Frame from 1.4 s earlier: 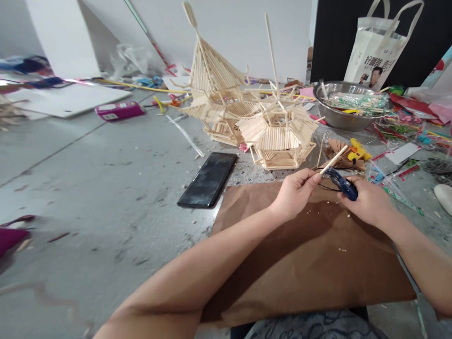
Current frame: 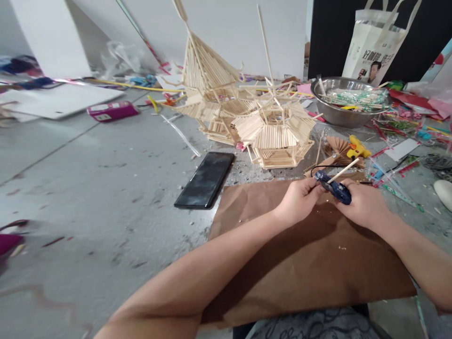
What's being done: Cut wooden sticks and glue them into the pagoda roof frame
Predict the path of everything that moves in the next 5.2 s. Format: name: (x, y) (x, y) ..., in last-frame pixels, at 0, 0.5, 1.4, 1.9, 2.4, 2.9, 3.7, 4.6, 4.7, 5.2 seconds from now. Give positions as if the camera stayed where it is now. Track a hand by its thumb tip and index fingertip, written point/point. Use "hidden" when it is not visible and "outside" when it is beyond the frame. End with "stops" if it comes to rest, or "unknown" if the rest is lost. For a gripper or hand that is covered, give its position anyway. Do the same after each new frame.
blue pipe cutter: (336, 188) (334, 188) (335, 190) (331, 188) (333, 190) (330, 192) (332, 191) (331, 187) (331, 188) (327, 185)
long wooden stick: (333, 179) (331, 178) (333, 182) (328, 178) (331, 180) (328, 184) (329, 182) (327, 178) (327, 179) (324, 176)
left hand: (235, 191)/(227, 204) (235, 192)/(236, 198) (244, 193)/(229, 207) (233, 191)/(234, 196) (241, 193)/(236, 202) (240, 196)/(234, 206) (241, 194)/(234, 204) (239, 190)/(234, 199) stops

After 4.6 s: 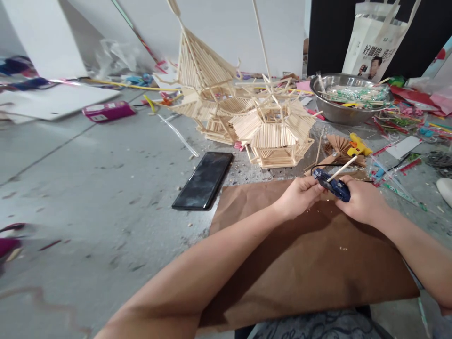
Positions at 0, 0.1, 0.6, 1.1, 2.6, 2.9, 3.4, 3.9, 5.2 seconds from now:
blue pipe cutter: (335, 186) (335, 188) (331, 183) (347, 173) (323, 196) stops
long wooden stick: (332, 177) (332, 178) (329, 175) (313, 172) (285, 205) (280, 181) stops
short wooden stick piece: hidden hidden hidden hidden hidden (355, 148) (313, 77) (295, 68) (267, 85)
left hand: (240, 190)/(235, 199) (241, 190)/(234, 200) (238, 188)/(233, 197) (216, 184)/(216, 191) (207, 183)/(207, 184) (209, 168)/(213, 164) (182, 112)/(192, 127) (176, 106)/(178, 113) (155, 108)/(161, 112)
right hand: (248, 203)/(248, 194) (247, 203)/(248, 195) (246, 200)/(248, 197) (245, 189)/(247, 187) (253, 182)/(252, 185) (242, 158)/(244, 160) (200, 102)/(205, 105) (184, 92)/(192, 97) (172, 100)/(169, 106)

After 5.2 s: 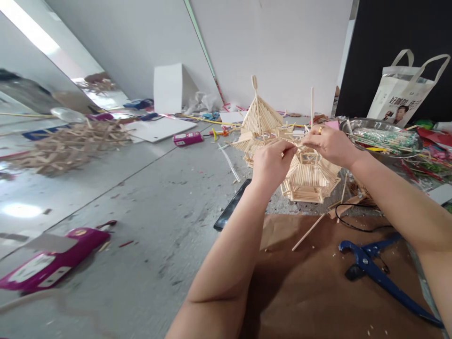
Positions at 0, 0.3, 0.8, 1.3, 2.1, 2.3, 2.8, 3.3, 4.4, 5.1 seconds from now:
short wooden stick piece: (300, 145) (304, 139) (302, 142) (302, 142) (307, 148) stops
unfinished stick pagoda with centre pole: (309, 174) (309, 174) (309, 174) (312, 174) (319, 182) stops
right hand: (217, 150)/(212, 152) (233, 139)/(225, 137) (234, 148)/(234, 148) (234, 157)/(231, 158) (238, 168)/(243, 165) (243, 160)/(249, 154) (233, 148)/(231, 143) (228, 143)/(231, 147) (235, 149)/(231, 146) (233, 150)/(230, 146)

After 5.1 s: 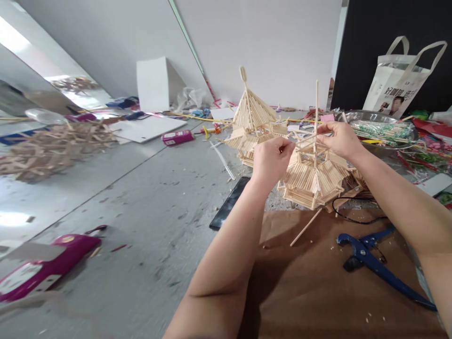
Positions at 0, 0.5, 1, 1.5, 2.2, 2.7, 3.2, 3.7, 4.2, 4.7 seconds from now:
short wooden stick piece: (305, 140) (304, 141) (305, 140) (305, 142) (311, 140) (313, 142) (323, 137) (317, 135) (309, 137) (304, 137)
yellow hot glue gun: (380, 183) (380, 183) (380, 183) (380, 183) (380, 183) (413, 189) (433, 176) outside (435, 109) (360, 141)
right hand: (228, 144)/(225, 140) (228, 144)/(224, 139) (227, 144)/(224, 139) (255, 140)/(252, 133) (295, 184)/(304, 192) (294, 184)/(289, 200) (291, 182)/(292, 185) (308, 159)/(316, 149) (285, 147)/(287, 141) (262, 159)/(259, 169)

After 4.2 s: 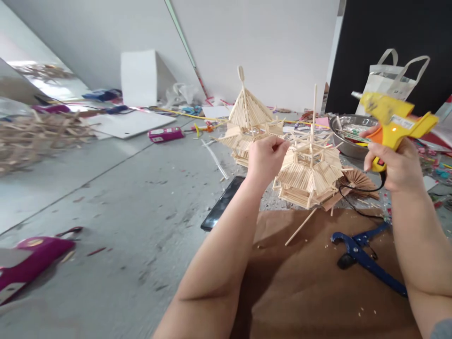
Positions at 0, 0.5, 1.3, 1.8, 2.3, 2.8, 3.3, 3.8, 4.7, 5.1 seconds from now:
short wooden stick piece: (298, 140) (293, 141) (293, 136) (292, 135) (292, 135) (291, 134) (290, 131) stops
yellow hot glue gun: (393, 119) (344, 143) (335, 142) (336, 142) (333, 142) (333, 141) (335, 141) (321, 141) stops
right hand: (277, 149)/(279, 144) (256, 160)/(253, 170) (242, 164)/(251, 174) (242, 163)/(252, 174) (240, 163)/(250, 168) (239, 163)/(246, 169) (242, 165)/(251, 176) (235, 165)/(240, 173) stops

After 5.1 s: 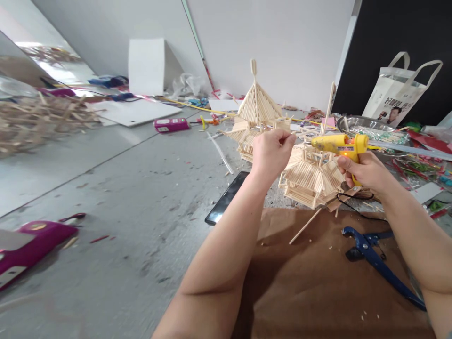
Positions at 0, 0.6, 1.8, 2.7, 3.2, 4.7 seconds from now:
short wooden stick piece: (304, 134) (308, 138) (308, 141) stops
yellow hot glue gun: (344, 145) (366, 142) (379, 191) hidden hidden hidden
left hand: (202, 144)/(203, 153) (208, 146)/(208, 155) (206, 146)/(203, 157) (211, 149)/(207, 161) stops
right hand: (246, 165)/(251, 175) (268, 155)/(266, 166) (285, 180)/(296, 191) (243, 147)/(238, 142) (236, 146)/(235, 142) (230, 142)/(232, 141)

